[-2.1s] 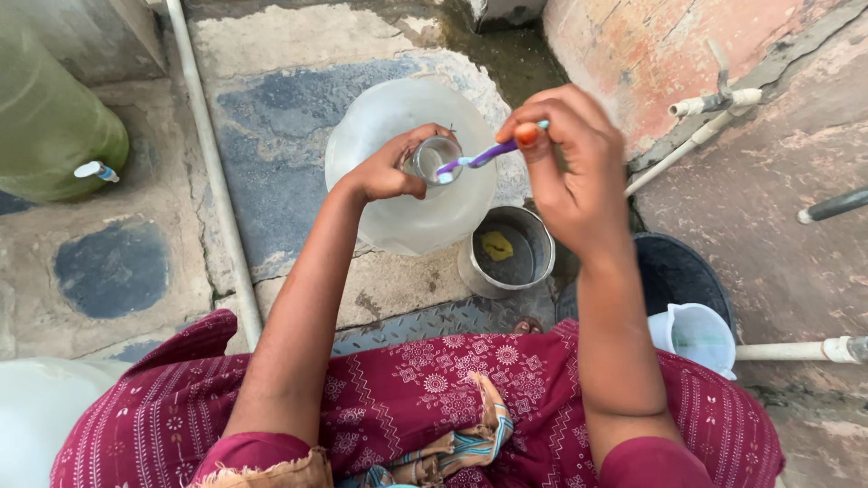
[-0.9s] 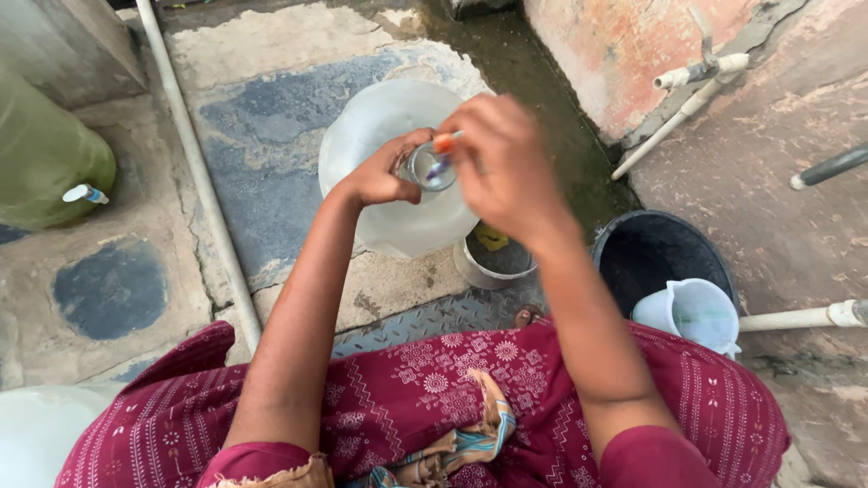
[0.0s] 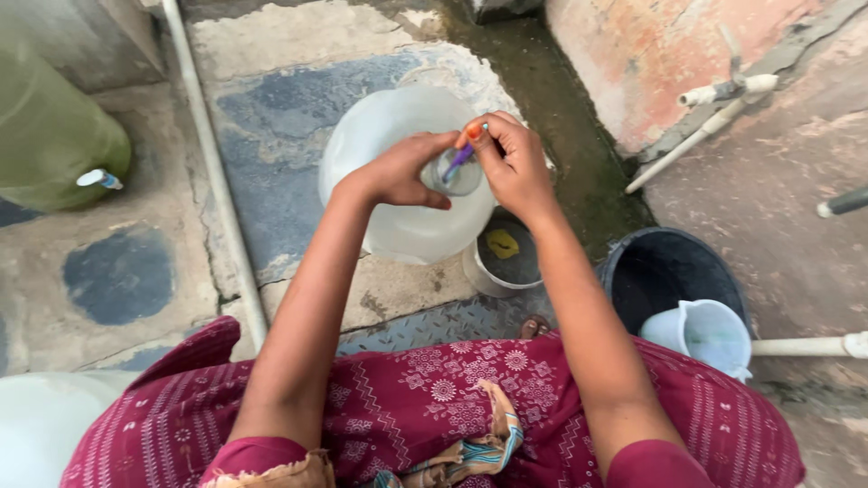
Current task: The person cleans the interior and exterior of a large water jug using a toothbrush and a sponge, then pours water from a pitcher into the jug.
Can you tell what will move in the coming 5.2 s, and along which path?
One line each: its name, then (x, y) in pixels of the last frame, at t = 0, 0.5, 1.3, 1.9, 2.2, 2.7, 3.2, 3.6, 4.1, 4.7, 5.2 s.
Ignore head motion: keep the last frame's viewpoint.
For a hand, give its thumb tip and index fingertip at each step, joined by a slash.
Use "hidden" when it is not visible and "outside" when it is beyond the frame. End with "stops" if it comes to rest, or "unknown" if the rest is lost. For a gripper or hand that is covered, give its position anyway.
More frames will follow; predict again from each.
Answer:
large clear plastic water jug: (406, 172) (406, 165) (407, 166) (407, 162) (407, 164) (409, 165) (418, 167) stops
purple and teal toothbrush: (460, 159) (475, 144) (450, 158) (439, 160) (475, 153) (472, 156) (447, 153) (452, 153) (458, 153) (473, 162) (475, 173)
left hand: (444, 209)/(466, 139) (447, 196)/(454, 143) (441, 199)/(451, 146) (403, 113)/(446, 141) (402, 117)/(445, 148) (412, 122)/(449, 151) (421, 125)/(449, 147) (430, 148)/(444, 148) (428, 123)/(454, 145) (427, 127)/(451, 160) (432, 136)/(451, 164)
right hand: (469, 128)/(465, 143) (509, 114)/(492, 127) (467, 141)/(462, 142) (440, 137)/(445, 142) (497, 127)/(496, 143) (496, 129)/(492, 147) (463, 129)/(461, 133) (435, 159)/(440, 151) (475, 120)/(469, 128) (496, 143)/(493, 147) (491, 157)/(499, 160)

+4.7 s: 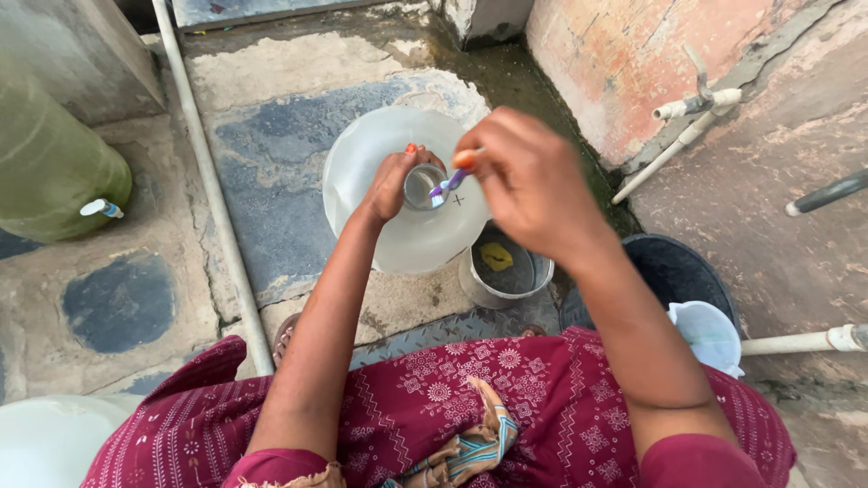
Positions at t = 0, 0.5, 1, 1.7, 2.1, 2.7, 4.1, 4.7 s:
large clear plastic water jug: (408, 188) (410, 192) (410, 192) (407, 192) (411, 197) (409, 194) (391, 191) (400, 196)
purple and teal toothbrush: (454, 180) (456, 190) (454, 196) (439, 201) (438, 191) (436, 179) (437, 163) hidden
left hand: (412, 151)/(437, 180) (417, 159)/(437, 184) (421, 156)/(439, 189) (418, 159)/(433, 170) (425, 180)/(430, 189) (422, 164)/(434, 174) (434, 215)/(440, 146) (421, 228)/(434, 186)
right hand: (475, 162)/(472, 166) (470, 174)/(477, 177) (461, 183)/(475, 185) (437, 190)/(450, 185) (431, 197)/(430, 190) (443, 148)/(432, 167) (447, 134)/(441, 150) (417, 191)/(421, 182)

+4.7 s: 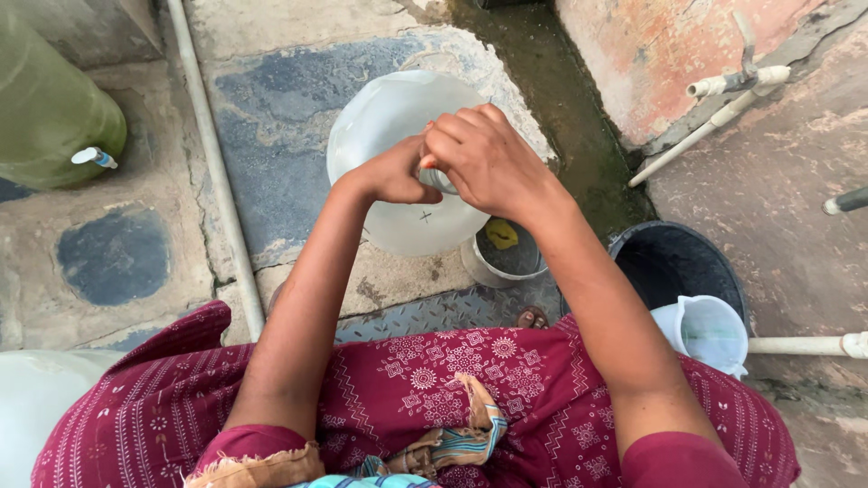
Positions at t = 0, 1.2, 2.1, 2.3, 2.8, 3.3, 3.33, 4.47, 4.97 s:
large clear plastic water jug: (414, 163) (418, 172) (401, 162) (405, 165) (433, 156) (419, 166) (417, 168) (398, 169) (387, 163)
purple and teal toothbrush: hidden (454, 170) (457, 142) (454, 145) (466, 146) (479, 148) (477, 151) (579, 152) (513, 247)
left hand: (434, 199)/(451, 154) (450, 210)/(466, 155) (439, 182)/(444, 117) (433, 197)/(449, 124) (456, 186)/(450, 129) (451, 194)/(457, 126) (449, 197)/(456, 131) (419, 184)/(421, 121) (419, 179)/(404, 111)
right hand: (434, 159)/(439, 151) (451, 138)/(452, 151) (480, 114)/(466, 124) (468, 114)/(459, 131) (439, 168)/(445, 161) (488, 107)/(474, 129) (486, 111)/(474, 133) (587, 119)/(574, 124) (511, 247)/(519, 250)

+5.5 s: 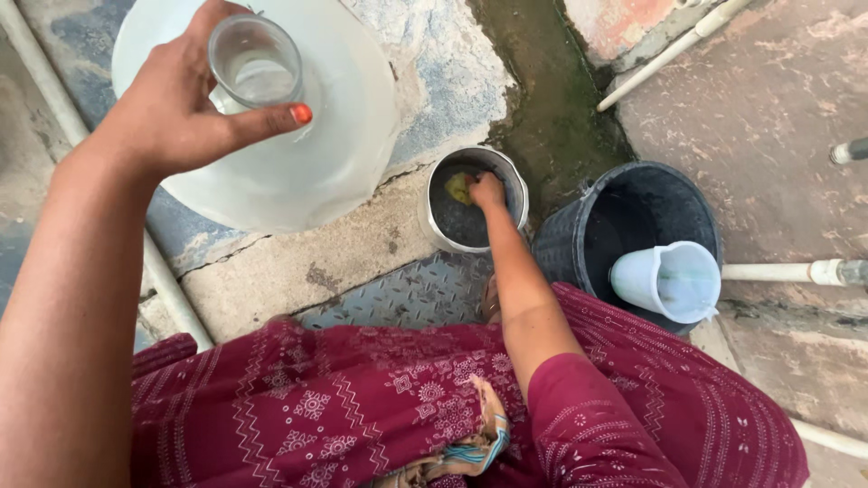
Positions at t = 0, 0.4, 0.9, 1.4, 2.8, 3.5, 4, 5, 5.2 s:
purple and teal toothbrush: (470, 201) (471, 203) (459, 212) (459, 212) (459, 212) (481, 203) (497, 195) hidden hidden
yellow sponge: (460, 187) (453, 179) (443, 176) (447, 177) (456, 191) (446, 203) (458, 209) (444, 179) (444, 180)
left hand: (300, 126)/(258, 23) (321, 139)/(286, 43) (305, 132)/(270, 47) (320, 145)/(290, 47) (323, 140)/(292, 42) (321, 142)/(292, 42) (319, 135)/(292, 42) (315, 137)/(285, 39) (318, 141)/(291, 50)
right hand: (464, 175)/(470, 175) (452, 172)/(454, 180) (450, 174)/(452, 166) (471, 161)/(469, 162) (468, 161)/(472, 165) (458, 207)/(455, 196) (498, 195)/(488, 190) (444, 188)/(454, 190) (434, 188)/(445, 194)

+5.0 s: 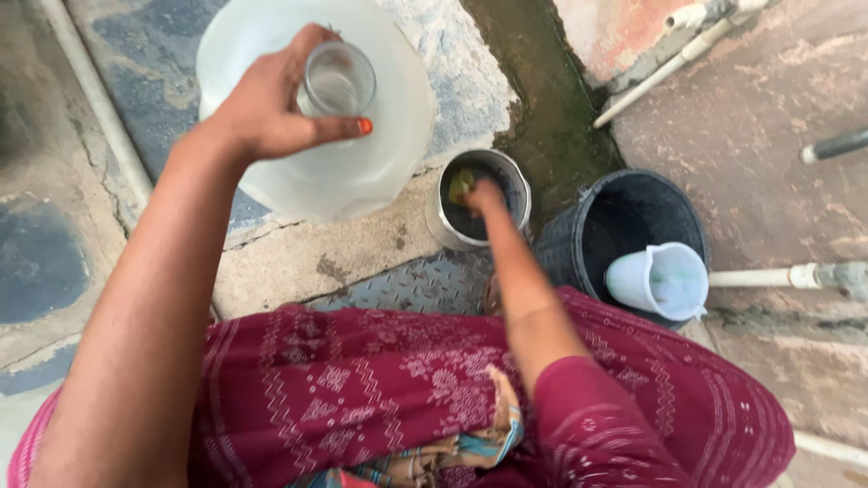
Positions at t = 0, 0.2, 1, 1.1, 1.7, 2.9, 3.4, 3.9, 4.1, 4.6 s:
large clear plastic water jug: (316, 104) (321, 99) (313, 128) (315, 140) (313, 137) (288, 129) (292, 112) (302, 119) (288, 126) (284, 117)
yellow sponge: (461, 186) (459, 188) (494, 159) (469, 89) (362, 137) (377, 114) (330, 112) (346, 78) (311, 88) (358, 104)
left hand: (359, 133)/(339, 47) (362, 137)/(344, 56) (373, 124)/(351, 53) (370, 127)/(351, 59) (330, 138)/(313, 73) (244, 69)/(210, 51) (216, 66)/(183, 40) (166, 94)/(150, 76) (139, 92)/(116, 81) (138, 78)/(105, 73)
right hand: (457, 197)/(466, 199) (446, 197)/(456, 203) (492, 140)/(508, 138) (480, 99)/(498, 94) (380, 167)/(358, 153) (373, 125)/(373, 77) (340, 141)/(346, 83) (364, 101)/(352, 69) (324, 119)/(320, 67) (352, 149)/(352, 113)

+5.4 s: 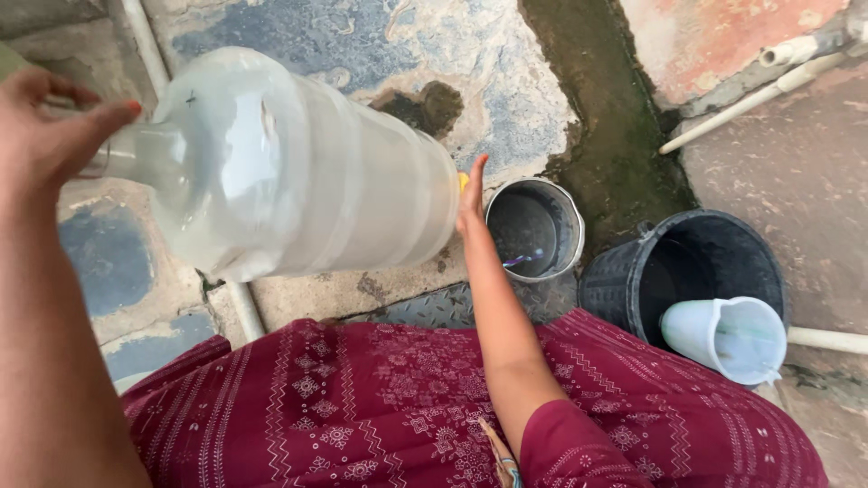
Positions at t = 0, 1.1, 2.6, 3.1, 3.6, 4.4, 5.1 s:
large clear plastic water jug: (298, 168) (302, 154) (294, 156) (294, 152) (306, 151) (306, 161) (303, 146)
yellow sponge: (462, 183) (283, 117) (315, 145) (305, 224) (388, 103) (441, 135) (288, 152)
left hand: (134, 112)/(89, 102) (152, 102)/(106, 94) (184, 94)/(118, 75) (177, 104)/(114, 82) (179, 115)/(120, 92) (145, 142)/(99, 126) (149, 123)/(101, 118)
right hand: (484, 161)/(443, 165) (281, 251)/(279, 143) (276, 237)/(323, 151) (309, 290)/(286, 246) (408, 135)/(401, 96) (450, 136)/(437, 122) (311, 231)/(320, 154)

